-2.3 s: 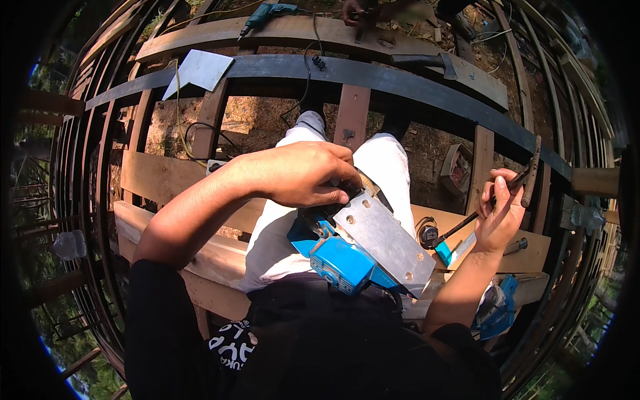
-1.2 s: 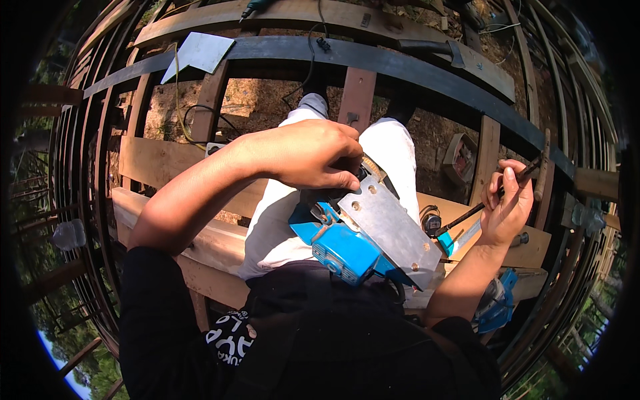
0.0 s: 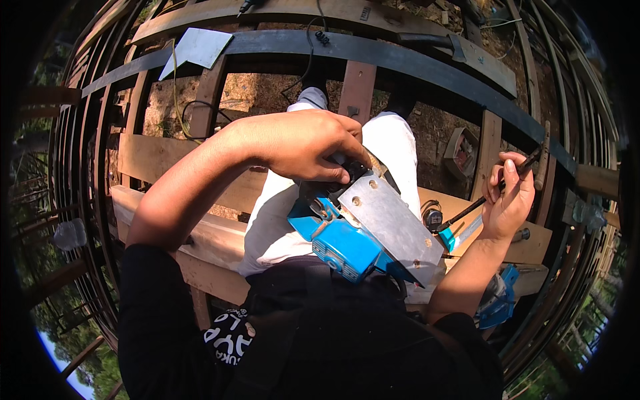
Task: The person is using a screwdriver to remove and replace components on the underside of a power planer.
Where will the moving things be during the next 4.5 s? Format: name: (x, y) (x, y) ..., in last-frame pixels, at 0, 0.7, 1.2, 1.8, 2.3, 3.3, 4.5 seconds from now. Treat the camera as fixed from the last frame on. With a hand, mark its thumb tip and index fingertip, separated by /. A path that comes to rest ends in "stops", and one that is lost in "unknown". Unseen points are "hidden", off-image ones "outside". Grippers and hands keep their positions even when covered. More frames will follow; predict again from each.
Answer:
blue power planer: (364, 226) (368, 221) (398, 217) (407, 204) (389, 219) (395, 209) (353, 216)
T-handle socket wrench: (495, 190) (495, 186) (491, 186) (488, 174) (483, 183) (478, 195) (417, 224)
left hand: (348, 179)/(350, 165) (347, 182)/(354, 165) (353, 177)/(354, 167) (357, 171)/(367, 157) (355, 169)/(358, 160) (198, 166)/(197, 166) (311, 213)/(337, 185)
right hand: (511, 160)/(504, 154) (507, 158)/(500, 152) (510, 149)/(500, 140) (503, 129)/(494, 122) (498, 144)/(491, 139) (474, 156)/(470, 151) (393, 265)/(408, 214)

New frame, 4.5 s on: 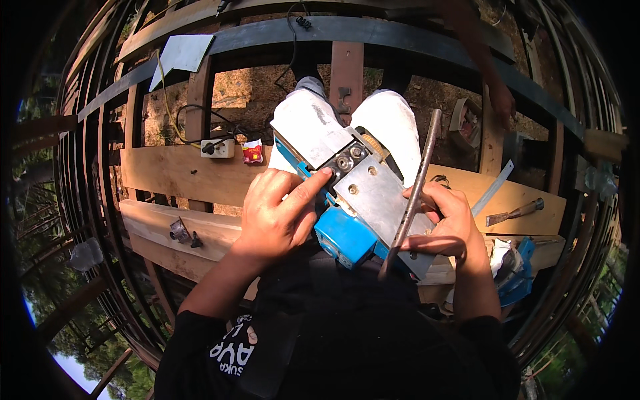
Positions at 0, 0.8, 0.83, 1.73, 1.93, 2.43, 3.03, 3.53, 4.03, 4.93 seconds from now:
T-handle socket wrench: (420, 203) (417, 196) (418, 197) (414, 199) (423, 189) (510, 117) (477, 116) (473, 114) (488, 101) (498, 120)
left hand: (305, 202)/(326, 171) (300, 189)/(341, 137) (301, 186)/(344, 133) (306, 177)/(353, 131) (307, 182)/(349, 132) (324, 174)/(346, 127) (321, 170)/(346, 126) (318, 169)/(343, 126) (419, 137)/(420, 120) (407, 148)/(403, 128)
right hand: (398, 249)/(410, 193) (400, 245)/(408, 186) (400, 245)/(408, 187) (400, 246)/(405, 190) (408, 223)/(415, 187) (595, 154)/(569, 113) (577, 93)/(542, 76) (564, 83)/(527, 61) unknown

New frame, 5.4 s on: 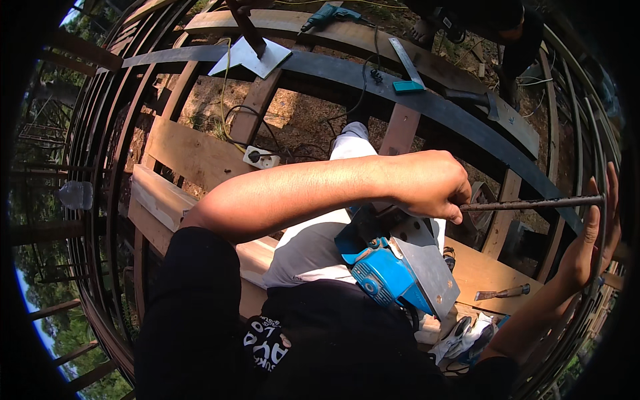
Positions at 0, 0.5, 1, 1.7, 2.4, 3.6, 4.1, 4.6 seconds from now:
blue power planer: (400, 255) (400, 255) (400, 255) (399, 248) (393, 246) (394, 244) (391, 244) (385, 245)
T-handle socket wrench: (515, 205) (510, 186) (509, 180) (510, 204) (489, 209) (521, 239) (508, 245) (503, 247)
left hand: (452, 223)/(451, 206) (448, 210)/(448, 195) (448, 208)/(447, 190) (383, 204)/(397, 189) (366, 214)/(381, 196) (350, 223)/(379, 216) (355, 219)/(395, 198) (362, 219)/(405, 192)
right hand: (593, 208)/(600, 170) (538, 180)/(538, 161) (508, 176)/(509, 153) (541, 191)/(531, 178) (526, 190)/(515, 178) (561, 239)/(558, 225) (547, 235)/(545, 226) (538, 236)/(535, 227)

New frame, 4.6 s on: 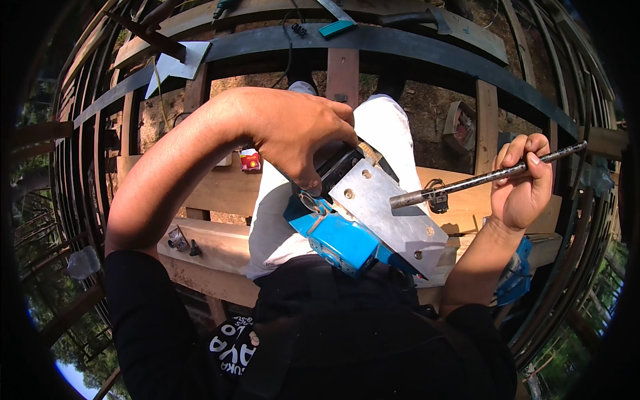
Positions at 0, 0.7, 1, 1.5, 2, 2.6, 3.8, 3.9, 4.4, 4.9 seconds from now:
blue power planer: (355, 203) (352, 205) (353, 204) (350, 209) (355, 203) (379, 190) (363, 207) stops
T-handle socket wrench: (493, 175) (489, 176) (490, 175) (486, 172) (486, 174) (488, 161) (486, 161) stops
slotted metal blade plate: hidden (339, 169) (338, 165) (337, 167) (328, 145) (188, 196) (203, 185) stops
left hand: (306, 187)/(353, 139) (305, 177)/(354, 140) (306, 175)/(344, 136) (300, 178)/(353, 139) (290, 160)/(337, 111) (203, 188)/(184, 197) (308, 207)/(324, 179) (306, 208)/(324, 181) (302, 212)/(327, 188) (299, 207)/(322, 183)
right hand: (534, 154)/(528, 142) (531, 154)/(525, 143) (529, 153)/(523, 145) (521, 150)/(516, 142) (521, 150)/(517, 146) (523, 138)/(513, 129) (531, 152)/(525, 141) (531, 151)/(525, 140) (529, 147)/(522, 138) (528, 146)/(520, 136)

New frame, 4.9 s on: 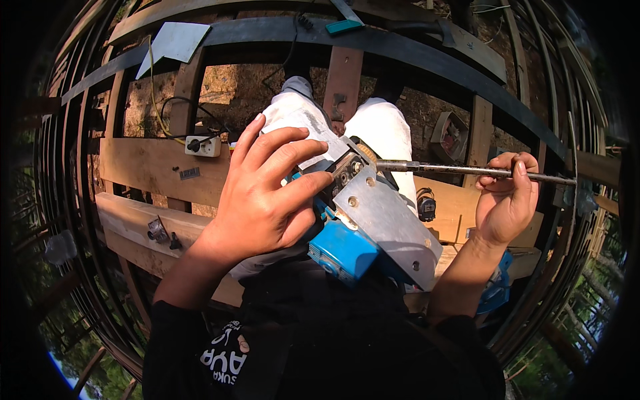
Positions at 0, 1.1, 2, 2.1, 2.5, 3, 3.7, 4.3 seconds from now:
blue power planer: (355, 210) (355, 208) (359, 205) (359, 205) (361, 204) (362, 203) stops
T-handle socket wrench: (480, 171) (472, 127) (468, 121) (466, 118) (466, 122) (468, 147) (465, 146) (461, 149)
right hand: (524, 164)/(517, 155) (499, 111)/(488, 95) (504, 110)/(491, 88) (507, 107)/(492, 79) (519, 107)/(498, 86) (550, 134)/(528, 111) (533, 142)/(512, 107) (550, 120)/(518, 102)

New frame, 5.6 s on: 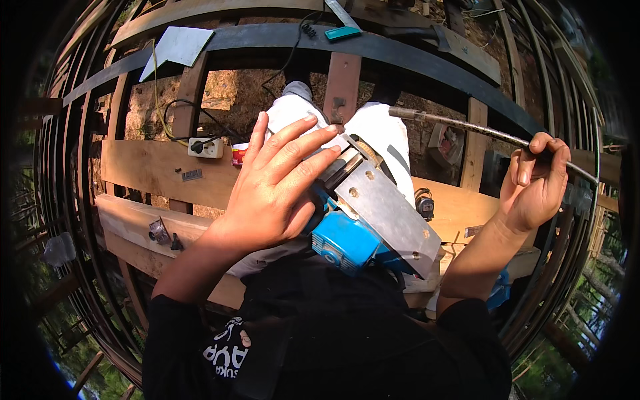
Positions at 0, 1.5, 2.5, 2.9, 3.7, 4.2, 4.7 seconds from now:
T-handle socket wrench: (500, 135) (487, 138) (464, 120) (464, 121) (476, 119) (515, 115) (474, 107)
left hand: (294, 198)/(336, 170) (285, 204)/(329, 175) (288, 206)/(325, 185) (293, 207)/(332, 194) (302, 200)/(332, 178) (451, 145)/(446, 126) (436, 142)/(434, 122)
right hand: (567, 155)/(552, 140) (559, 143)/(541, 120) (539, 86)/(510, 73) (536, 84)/(512, 80) (507, 84)/(501, 78) (571, 129)/(584, 138) (550, 18)/(542, 46)

